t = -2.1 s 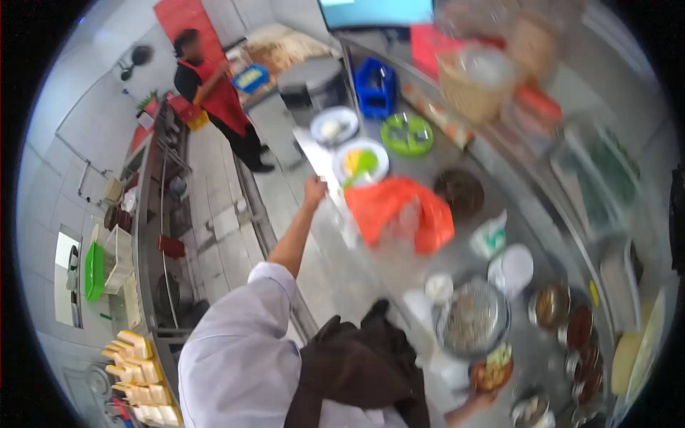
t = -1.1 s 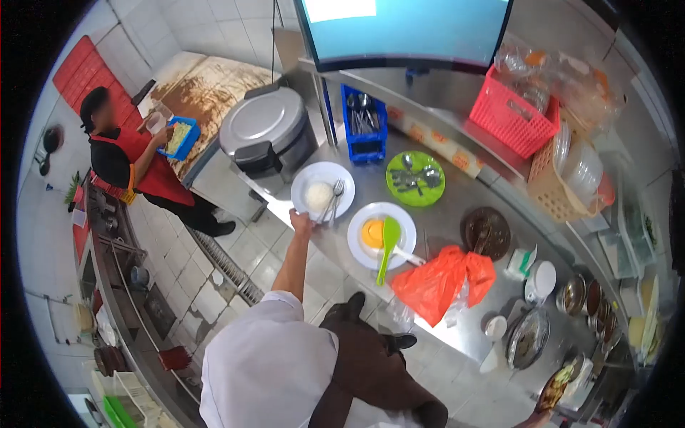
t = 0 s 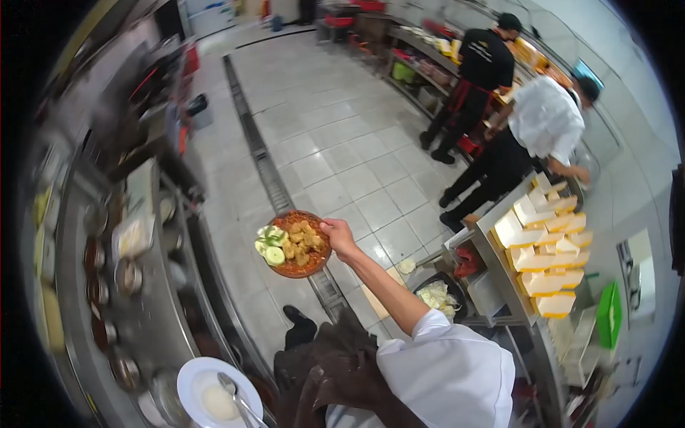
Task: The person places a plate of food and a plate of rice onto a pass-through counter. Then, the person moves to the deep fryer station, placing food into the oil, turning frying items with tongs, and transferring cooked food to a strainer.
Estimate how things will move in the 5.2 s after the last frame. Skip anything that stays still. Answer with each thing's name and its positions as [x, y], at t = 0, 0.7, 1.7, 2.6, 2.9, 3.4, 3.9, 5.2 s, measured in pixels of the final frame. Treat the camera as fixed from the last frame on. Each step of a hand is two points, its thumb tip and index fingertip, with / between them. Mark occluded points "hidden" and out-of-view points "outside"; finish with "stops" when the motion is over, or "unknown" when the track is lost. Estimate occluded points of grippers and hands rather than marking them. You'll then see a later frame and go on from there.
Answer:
brown plate of fried food with cucumber: [294, 244] [412, 127] [432, 39] [492, 42] [505, 49] stops
white plate of rice with cutlery: [219, 396] [335, 95] [414, 26] [440, 24] [451, 27] [476, 33] [498, 37] [505, 39]
left hand: [222, 414]/[210, 413] [308, 100]/[307, 96] [401, 25]/[401, 24] [429, 22]/[430, 22] [442, 23]/[442, 23] [467, 30]/[468, 31] [491, 39]/[492, 40] [437, 21]/[436, 22]
right hand: [328, 219]/[323, 220] [431, 126]/[427, 127] [443, 40]/[442, 40] [495, 44]/[495, 46] [508, 51]/[508, 53] [506, 49]/[505, 51] [504, 46]/[504, 48] [505, 41]/[506, 45]

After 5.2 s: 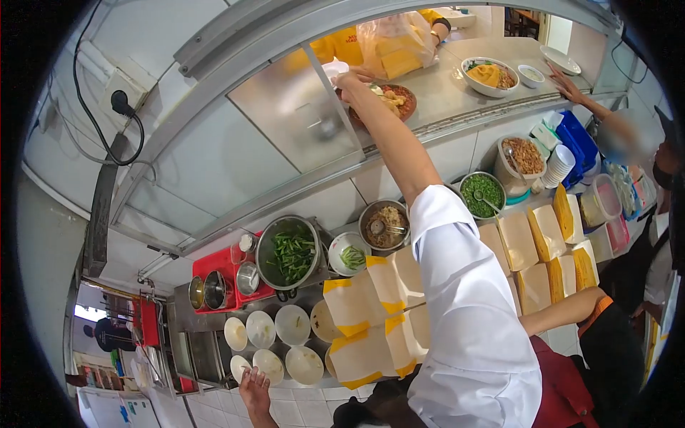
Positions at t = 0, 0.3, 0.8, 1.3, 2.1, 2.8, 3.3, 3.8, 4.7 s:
white plate of rice with cutlery: [333, 74] [336, 76] [331, 75] [336, 69] [349, 71] [357, 74] hidden hidden hidden
left hand: [247, 375]/[248, 369] [248, 373]/[250, 369] [248, 374]/[249, 369] [247, 378]/[248, 374] [242, 381]/[245, 377] [234, 384]/[236, 377] [233, 391]/[232, 381] outside unknown
right hand: [330, 73]/[343, 79] [331, 93]/[336, 87] [317, 91]/[319, 90] [314, 81]/[315, 79] [363, 76]/[362, 76] [350, 45]/[353, 46] [438, 184]/[428, 179] outside unknown

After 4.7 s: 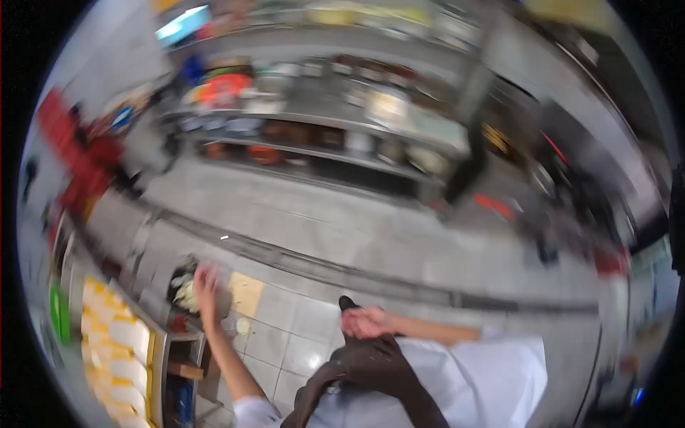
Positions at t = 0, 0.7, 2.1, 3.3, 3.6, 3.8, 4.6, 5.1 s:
pale folded wonton: hidden hidden hidden hidden hidden hidden [399, 90] [468, 105]
left hand: [213, 276]/[211, 266] [175, 45]/[168, 38] [281, 71]/[284, 67] [399, 103]/[403, 99] [404, 102]/[405, 102] [403, 104]/[402, 104] [395, 85]/[394, 86] [466, 99]/[465, 99]
right hand: [350, 315]/[345, 325] [251, 95]/[252, 92] [296, 135]/[300, 134] [493, 109]/[496, 109] [529, 110]/[532, 111] [527, 124]/[530, 127] [532, 125]/[534, 122] [510, 149]/[512, 150]

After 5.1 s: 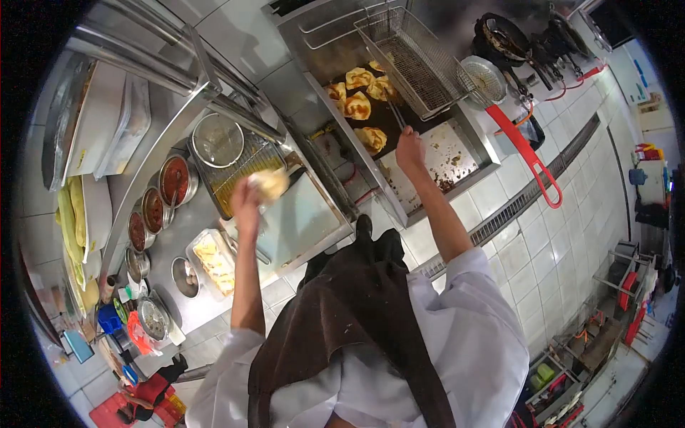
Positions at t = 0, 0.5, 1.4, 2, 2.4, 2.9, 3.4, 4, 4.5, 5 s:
metal tongs: [397, 116] [442, 171] [419, 140] [416, 142] [427, 148] [429, 144] [416, 132] [420, 143] stops
pale folded wonton: [270, 185] [404, 122] [400, 120] [395, 126] [395, 132] [395, 132] [398, 126] [394, 117] [386, 127] [386, 127]
left hand: [255, 187]/[255, 180] [390, 106]/[381, 104] [240, 245]/[234, 237] [250, 231]/[244, 222] [249, 233]/[244, 224] [253, 229]/[248, 220] [254, 224]/[250, 215] stops
right hand: [407, 140]/[410, 134] [448, 218]/[454, 209] [427, 177]/[434, 165] [432, 172]/[435, 162] [439, 180]/[443, 167] [439, 162]/[442, 154] [433, 155]/[435, 151] [436, 170]/[438, 159] [436, 180]/[442, 164] [437, 180]/[441, 163]

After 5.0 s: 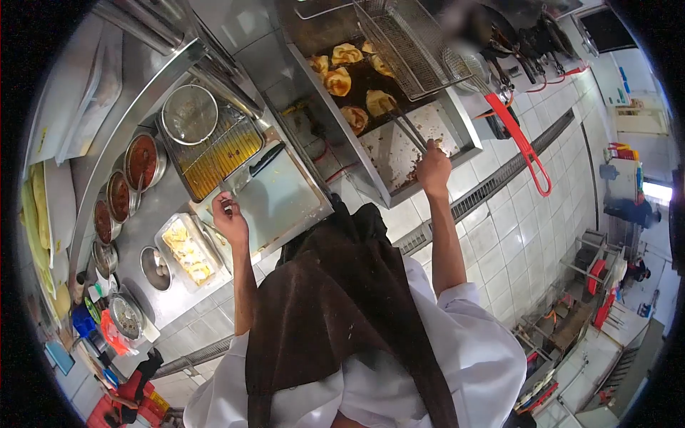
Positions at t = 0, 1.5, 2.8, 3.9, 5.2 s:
metal tongs: [408, 127] [385, 87] [371, 67] [367, 90] [441, 55]
golden fried wonton: [346, 55] [346, 55] [346, 55] [351, 62] [370, 2]
left hand: [233, 204]/[229, 195] [231, 212]/[225, 203] [229, 235]/[223, 227] [231, 229]/[226, 221] [247, 216]/[241, 207]
right hand: [424, 161]/[430, 144] [392, 117]/[396, 111] [369, 89]/[382, 82] [383, 137]/[390, 118] [481, 108]/[485, 93]

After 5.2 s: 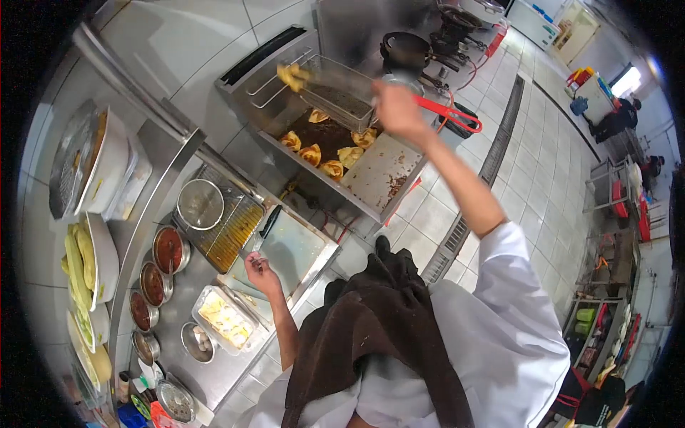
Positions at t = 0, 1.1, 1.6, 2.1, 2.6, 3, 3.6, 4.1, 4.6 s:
metal tongs: [338, 85] [430, 83] [438, 84] [433, 44] [318, 139] [321, 127] [330, 138] [328, 144] [331, 148]
golden fried wonton: [292, 76] [408, 95] [414, 99] [405, 98] stops
golden fried wonton: [319, 114] [319, 114] [319, 114] [319, 114] [319, 114] [319, 114] [320, 125] [314, 131] [309, 136]
left hand: [264, 261]/[258, 254] [312, 217]/[307, 208] [317, 216]/[312, 207] [310, 217]/[304, 208] [271, 248]/[265, 240] [251, 284]/[244, 277] [246, 289]/[240, 285] [250, 275]/[244, 270] [258, 257]/[252, 251]
right hand: [380, 100]/[378, 90] [447, 86]/[446, 84] [455, 82]/[455, 81] [462, 55]/[458, 51] [350, 148]/[353, 147] [328, 143]/[336, 148] [339, 158]/[341, 159] [352, 165]/[352, 152] [360, 164]/[356, 152]

